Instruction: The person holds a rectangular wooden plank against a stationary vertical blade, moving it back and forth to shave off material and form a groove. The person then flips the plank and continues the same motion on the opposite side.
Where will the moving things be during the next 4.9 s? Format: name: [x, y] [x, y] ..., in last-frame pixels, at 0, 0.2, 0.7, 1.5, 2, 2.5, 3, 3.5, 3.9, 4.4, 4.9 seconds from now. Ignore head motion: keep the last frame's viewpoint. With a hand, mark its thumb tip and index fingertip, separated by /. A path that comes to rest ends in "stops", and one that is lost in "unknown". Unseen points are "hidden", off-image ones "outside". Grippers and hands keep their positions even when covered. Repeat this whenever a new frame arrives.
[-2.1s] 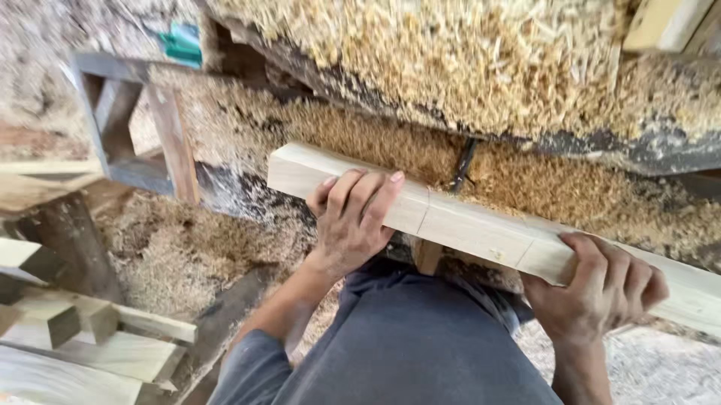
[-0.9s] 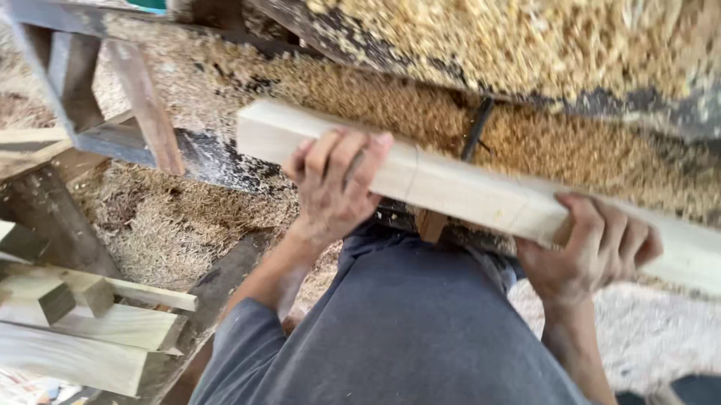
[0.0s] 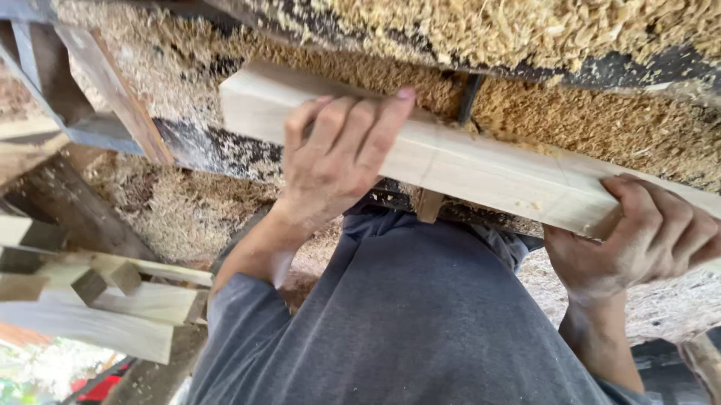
long pale wooden plank with pencil marks: [507, 178] [479, 171] [461, 166] [438, 155] [426, 166] [521, 184] [442, 160] [449, 160] [534, 181] [436, 153] [456, 180]
left hand: [386, 123]/[395, 94] [346, 120]/[354, 94] [334, 125]/[339, 105] [331, 138]/[313, 107] [311, 145]/[304, 114] [424, 133]/[424, 112] [336, 141]/[322, 116] [350, 133]/[327, 99] [434, 165]/[433, 127] [323, 146]/[298, 107] [351, 166]/[328, 134]
right hand: [547, 182]/[616, 188] [528, 184]/[591, 174] [525, 182]/[574, 170] [495, 165]/[562, 158] [464, 185]/[535, 172] [576, 204]/[626, 193] [507, 192]/[554, 163] [523, 180]/[570, 158] [608, 211]/[662, 188] [504, 180]/[548, 160] [522, 190]/[554, 165]

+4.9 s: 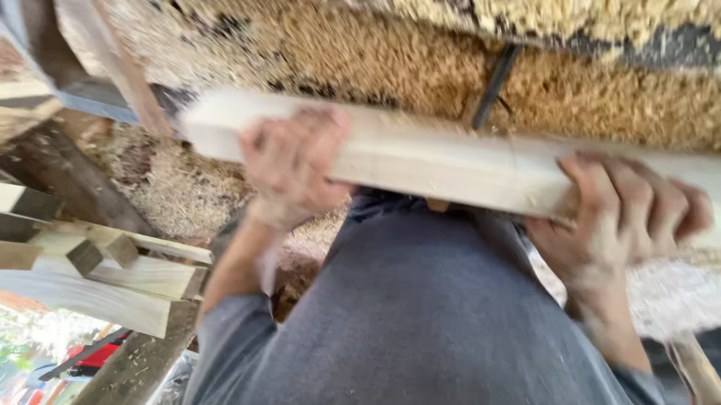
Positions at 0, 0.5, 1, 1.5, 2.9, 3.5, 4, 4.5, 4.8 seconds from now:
long pale wooden plank with pencil marks: [467, 166] [537, 173] [551, 155] [504, 151] [436, 167] [435, 158] [435, 152] [444, 128] [448, 157]
left hand: [357, 147]/[335, 111] [419, 157]/[424, 128] [426, 147]/[425, 109] [385, 145]/[346, 83] [374, 181]/[347, 113] [345, 126]/[349, 106] [345, 123]/[351, 103] [385, 137]/[349, 63] [389, 169]/[349, 103]
right hand: [534, 179]/[571, 154] [616, 199]/[659, 174] [605, 194]/[644, 167] [540, 156]/[596, 144] [482, 222]/[568, 176] [485, 223]/[575, 173] [492, 215]/[582, 162] [501, 172]/[608, 114] [493, 202]/[589, 148]

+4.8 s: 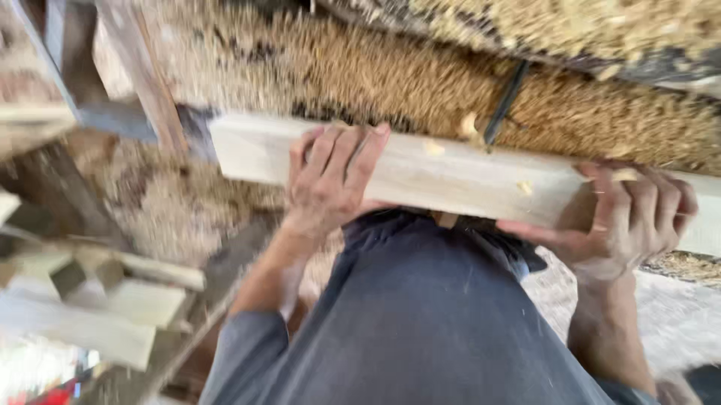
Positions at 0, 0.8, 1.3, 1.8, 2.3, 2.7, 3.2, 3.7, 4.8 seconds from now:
long pale wooden plank with pencil marks: [464, 180] [464, 186] [466, 175] [476, 173] [471, 189] [471, 185] [478, 173] [482, 192] [488, 176]
left hand: [407, 192]/[378, 127] [388, 168]/[390, 136] [374, 145]/[388, 119] [425, 196]/[373, 140] [408, 202]/[394, 143] [390, 160]/[401, 136] [395, 151]/[406, 119] [426, 207]/[407, 147] [413, 165]/[409, 123]
right hand: [505, 226]/[592, 176] [511, 248]/[601, 192] [507, 244]/[599, 193] [549, 215]/[609, 154] [514, 244]/[606, 195] [519, 246]/[609, 192] [530, 229]/[626, 184] [534, 236]/[624, 190] [551, 223]/[635, 172]

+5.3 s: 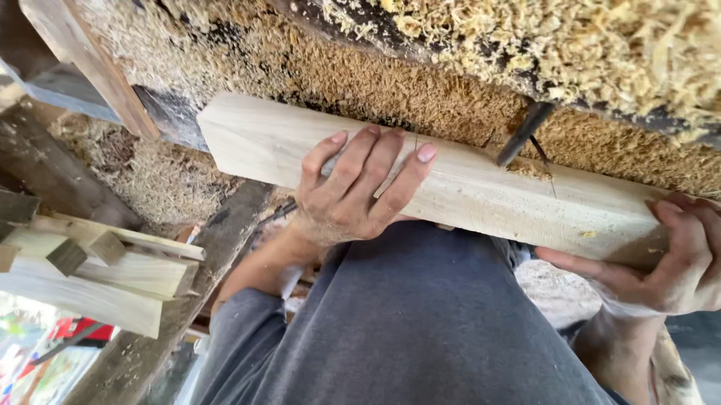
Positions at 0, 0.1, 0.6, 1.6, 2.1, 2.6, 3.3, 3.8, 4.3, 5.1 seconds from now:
long pale wooden plank with pencil marks: [501, 197] [501, 200] [513, 193] [513, 203] [521, 197] [531, 171] [531, 203] [541, 195] [537, 206] [542, 200]
left hand: [409, 166]/[424, 147] [409, 162]/[429, 150] [417, 158]/[434, 141] [417, 174]/[436, 153] [424, 161]/[452, 149] [460, 187]/[418, 136] [435, 165]/[461, 156] [442, 151]/[472, 141] [464, 220]/[431, 144] [439, 213]/[422, 126]
right hand: [543, 247]/[661, 216] [541, 249]/[661, 218] [555, 249]/[677, 206] [556, 249]/[674, 214] [548, 247]/[674, 219] [585, 235]/[676, 173] [569, 254]/[687, 218] [563, 246]/[691, 218] unknown

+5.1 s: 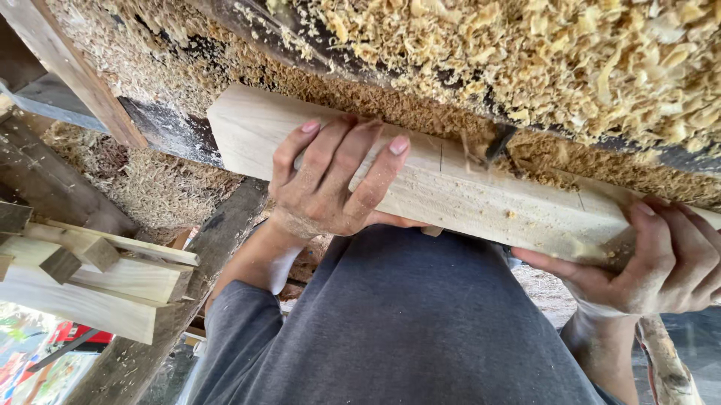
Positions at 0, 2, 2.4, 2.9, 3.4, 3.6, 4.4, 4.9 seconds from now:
long pale wooden plank with pencil marks: [522, 209] [512, 201] [530, 215] [531, 208] [536, 179] [535, 204] [542, 218] [548, 212]
left hand: [420, 223]/[399, 139] [443, 231]/[395, 151] [434, 243]/[412, 161] [439, 232]/[423, 152] [455, 223]/[397, 146] [457, 240]/[420, 158] [446, 241]/[442, 165] [438, 194]/[447, 158]

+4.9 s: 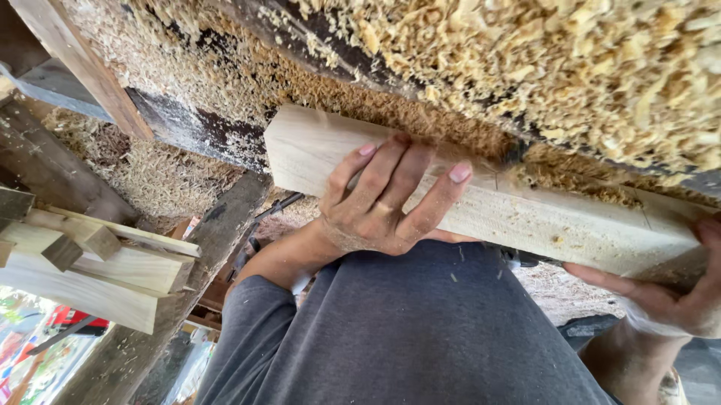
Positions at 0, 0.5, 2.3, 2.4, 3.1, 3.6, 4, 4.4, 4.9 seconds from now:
long pale wooden plank with pencil marks: [558, 223] [560, 197] [517, 219] [525, 214] [528, 226] [518, 239] [534, 211] [540, 221] [518, 224]
left hand: [450, 202]/[463, 168] [479, 233]/[432, 156] [443, 223]/[445, 138] [442, 228]/[448, 142] [449, 235]/[461, 155] [452, 223]/[461, 149] [455, 193]/[473, 127] [449, 208]/[470, 130] [434, 220]/[433, 124]
right hand: [581, 258]/[700, 220] [576, 241]/[682, 195] [542, 247]/[655, 231] [541, 241]/[655, 225] [526, 261]/[649, 242] unknown

